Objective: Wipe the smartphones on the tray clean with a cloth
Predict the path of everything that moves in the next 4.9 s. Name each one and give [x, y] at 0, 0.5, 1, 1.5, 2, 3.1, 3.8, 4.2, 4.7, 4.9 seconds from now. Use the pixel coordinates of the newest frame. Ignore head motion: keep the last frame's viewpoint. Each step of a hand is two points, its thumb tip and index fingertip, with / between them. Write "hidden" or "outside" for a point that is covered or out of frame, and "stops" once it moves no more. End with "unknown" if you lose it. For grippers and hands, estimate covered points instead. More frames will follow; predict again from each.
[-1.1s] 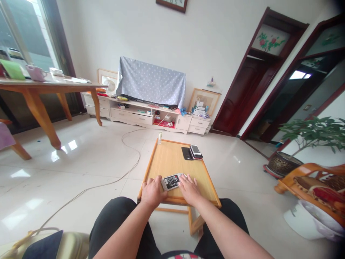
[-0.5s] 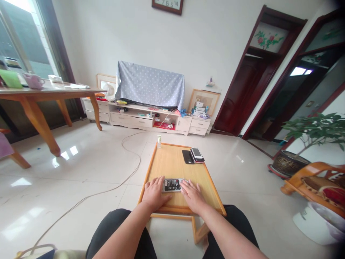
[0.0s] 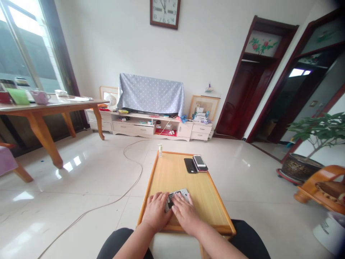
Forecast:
white smartphone with exposed black battery: [177, 199] [179, 204] [175, 200] [174, 187] [172, 183] stops
small pale wiping cloth: [176, 194] [180, 191] [184, 188] [182, 176] [178, 174] hidden hidden [182, 184] stops
left hand: [171, 210]/[170, 195] [171, 217]/[170, 201] [169, 214]/[167, 196] [168, 198]/[168, 181] [167, 191]/[167, 176] [166, 190]/[166, 174] [165, 190]/[166, 175] [167, 192]/[167, 177] [168, 192]/[167, 177] [168, 191]/[169, 180]
right hand: [175, 207]/[171, 198] [173, 210]/[166, 201] [179, 196]/[178, 188] [179, 182]/[178, 178] [175, 180]/[174, 177] [166, 189]/[164, 181] [166, 191]/[164, 182] [182, 187]/[181, 181] [182, 187]/[182, 180] [180, 190]/[180, 182]

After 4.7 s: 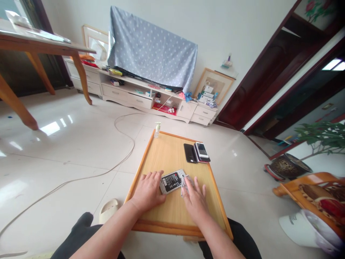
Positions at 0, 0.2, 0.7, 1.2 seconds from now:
small pale wiping cloth: [184, 187] [182, 188] [184, 176] [180, 187]
right hand: [183, 190]/[184, 179] [180, 194]/[180, 181] [181, 180]/[183, 170] [178, 193]/[178, 180]

